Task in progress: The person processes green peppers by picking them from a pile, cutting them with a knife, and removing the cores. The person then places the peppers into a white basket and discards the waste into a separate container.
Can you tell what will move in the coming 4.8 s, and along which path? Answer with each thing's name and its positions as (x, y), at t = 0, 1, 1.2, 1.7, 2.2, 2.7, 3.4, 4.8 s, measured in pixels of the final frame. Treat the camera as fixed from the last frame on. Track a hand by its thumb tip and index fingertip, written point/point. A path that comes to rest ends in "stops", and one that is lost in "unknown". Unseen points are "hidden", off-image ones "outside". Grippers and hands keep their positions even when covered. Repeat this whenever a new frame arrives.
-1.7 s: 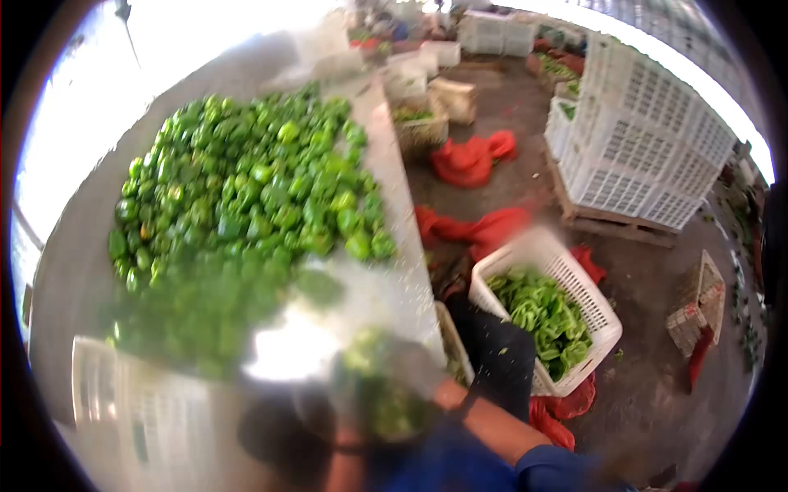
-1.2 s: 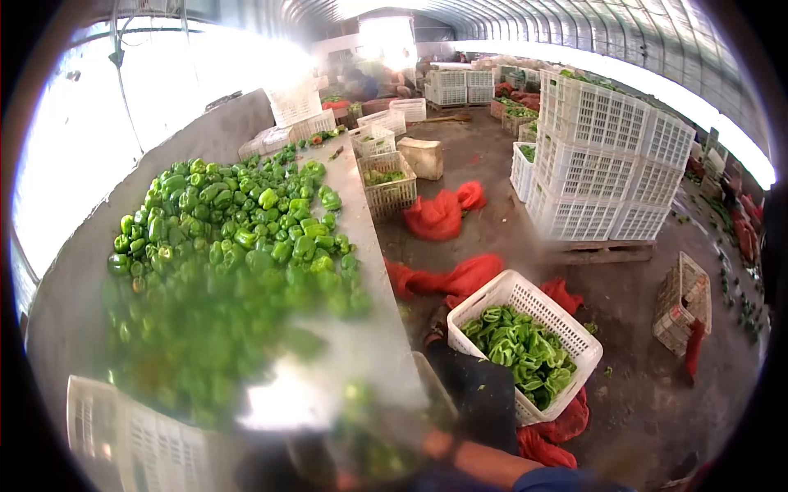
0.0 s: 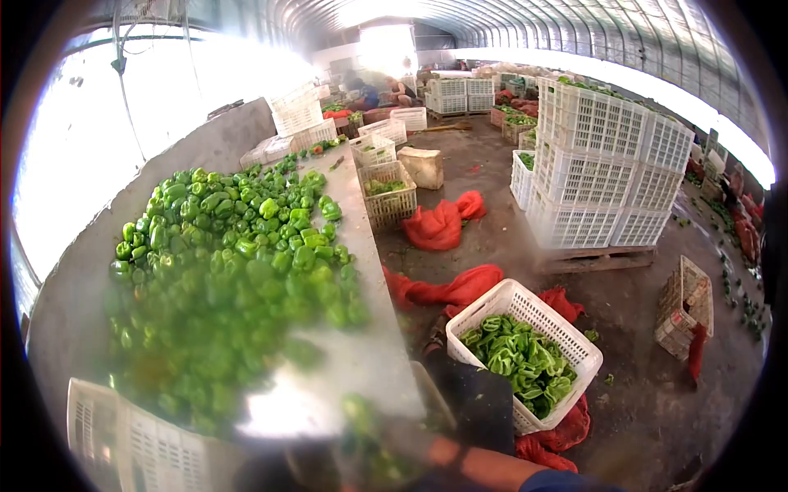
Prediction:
curved knife: hidden hidden hidden hidden hidden (421, 408) (401, 405) (514, 341)
green pepper half: hidden hidden hidden (381, 443) (395, 441) (363, 435) (376, 437) hidden
left hand: (365, 435)/(358, 420) (379, 440)/(374, 425) (378, 438)/(376, 424) (384, 441)/(379, 427) (383, 441)/(378, 425) (369, 437)/(360, 420) (375, 438)/(378, 425) (366, 408)/(351, 391)
right hand: (373, 430)/(371, 415) (381, 433)/(391, 424) (389, 435)/(393, 419) (392, 439)/(396, 432) (404, 424)/(396, 428) (412, 419)/(417, 416) (399, 420)/(402, 412) (508, 355)/(513, 355)

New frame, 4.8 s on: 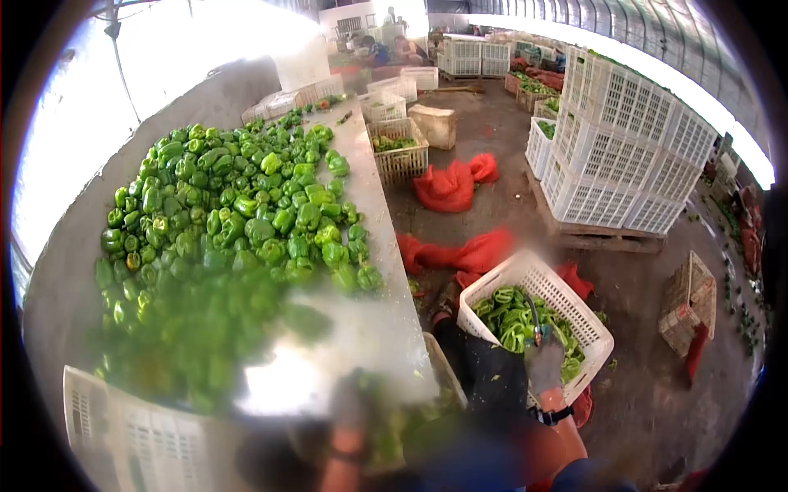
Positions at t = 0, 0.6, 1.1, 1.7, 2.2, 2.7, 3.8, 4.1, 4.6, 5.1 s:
curved knife: (534, 319) (376, 375) hidden hidden (440, 361) (429, 381) (440, 380) (430, 384) (411, 369) (405, 335)
green pepper half: (367, 384) (372, 406) hidden hidden (424, 394) (411, 403) (423, 404) (408, 415) (399, 401) (387, 348)
left hand: (374, 384)/(359, 366) (374, 395)/(373, 388) (387, 421)/(393, 416) (406, 421)/(403, 398) (404, 427)/(395, 394) (412, 422)/(412, 403) (422, 430)/(419, 412) (405, 419)/(407, 412) (380, 409)/(380, 397) (346, 405)/(340, 393)
right hand: (526, 334)/(532, 334) (381, 401)/(389, 386) (395, 428)/(390, 407) (406, 433)/(405, 412) (433, 383)/(421, 385) (425, 399)/(425, 392) (434, 397)/(436, 399) (430, 401)/(426, 405) (412, 393)/(403, 387) (399, 343)/(398, 342)

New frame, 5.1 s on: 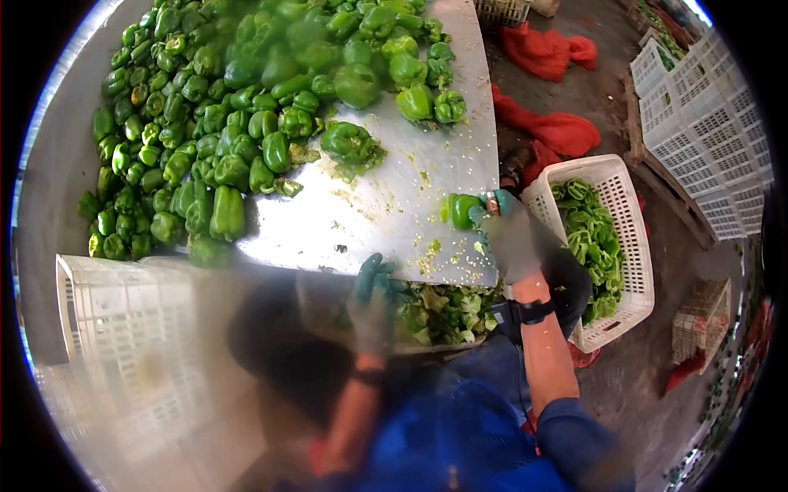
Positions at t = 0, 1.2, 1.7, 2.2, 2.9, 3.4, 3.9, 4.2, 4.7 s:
curved knife: (491, 202) (492, 229) (447, 239) (451, 237) (457, 235) (462, 219) hidden hidden hidden
bruised green bell pepper: (350, 145) (433, 223) (436, 221) (441, 212) (421, 230) (420, 235) (423, 259) (419, 270) (412, 288)
left hand: (382, 273)/(376, 253) (432, 249)/(421, 213) (438, 243)/(410, 210) (449, 224)/(416, 195) (437, 240)/(410, 211) (414, 249)/(414, 210) (418, 271)/(414, 239) (417, 273)/(414, 252) (425, 283)/(414, 259)
right hand: (481, 210)/(478, 207) (489, 249)/(495, 244) (451, 266)/(455, 249) (452, 248)/(453, 231) (461, 254)/(455, 249) (479, 231)/(474, 243) (437, 268)/(444, 242) (433, 277)/(435, 252) (434, 283)/(432, 263)

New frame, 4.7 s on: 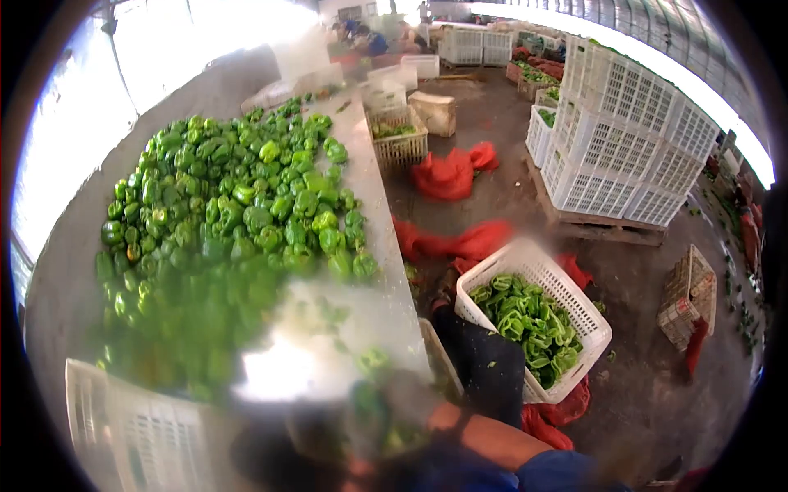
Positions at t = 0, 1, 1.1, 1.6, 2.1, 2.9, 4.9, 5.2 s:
curved knife: hidden (385, 372) (384, 378) (351, 401) (368, 406) (403, 377) (361, 348) (378, 351)
bruised green bell pepper: (366, 397) (356, 401) (355, 400) (363, 403) (358, 405) (337, 380) hidden hidden
green pepper half with white ribs: (373, 363) (373, 363) (373, 363) (373, 363) (373, 363) (373, 363) (372, 363) (403, 385)
left hand: (374, 391)/(362, 377) (344, 398)/(341, 380) (344, 398)/(340, 381) (350, 403)/(349, 386) (353, 404)/(355, 385) (341, 384)/(321, 366) (321, 389)/(315, 380) (337, 359)/(330, 345)
right hand: (382, 390)/(378, 377) (380, 374)/(384, 352) (381, 381)/(382, 365) (380, 406)/(360, 384) (377, 409)/(364, 381) (387, 384)/(391, 372) (381, 358)/(382, 350) (406, 374)/(417, 378)

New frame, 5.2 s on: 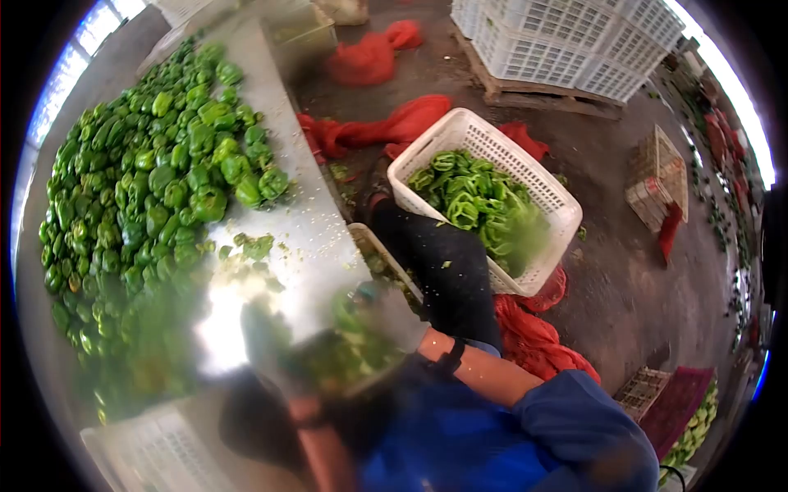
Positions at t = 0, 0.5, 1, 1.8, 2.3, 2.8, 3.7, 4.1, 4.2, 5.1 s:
curved knife: (311, 280) (345, 276) (385, 271) (308, 256) (419, 174) (385, 117) (242, 138) stops
green pepper half with white ribs: (348, 314) (343, 322) (337, 329) (298, 291) (399, 213) hidden hidden hidden hidden hidden
left hand: (260, 313)/(252, 295) (365, 293)/(350, 275) (343, 333)/(336, 318) (296, 334)/(296, 321) (242, 214)/(224, 195) (207, 177)/(189, 168) (229, 173)/(213, 158) (184, 236)/(178, 226) (204, 270)/(193, 259) (214, 275)/(192, 259)
right hand: (346, 301)/(361, 301) (373, 297)/(378, 290) (379, 297)/(381, 294) (320, 295)/(314, 291) (414, 212)/(419, 208) (384, 139)/(393, 131) (243, 155)/(248, 146) (247, 154)/(253, 147) stops

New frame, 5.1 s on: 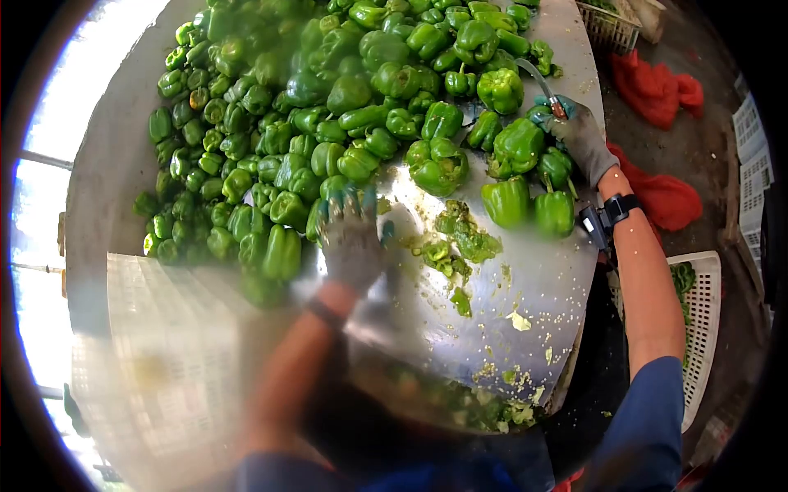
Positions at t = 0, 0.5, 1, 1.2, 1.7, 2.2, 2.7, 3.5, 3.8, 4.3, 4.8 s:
curved knife: (544, 87) (545, 86) (544, 85) (545, 86) (545, 86) (549, 87) (547, 85) (557, 109) (553, 103) (555, 110) (546, 104)
bunch of pepper scraps: (458, 244) (458, 244) (458, 244) (454, 254) (460, 280) (483, 361) hidden hidden hidden hidden hidden
left hand: (393, 225)/(376, 188) (397, 274)/(392, 226) (395, 187)/(363, 158) (423, 229)/(403, 194) (436, 244)/(434, 199) (464, 384)/(502, 332) (378, 292)/(368, 253) (419, 311)/(420, 259) (450, 426)/(487, 389) (519, 395)/(556, 364) (445, 400)/(479, 378)

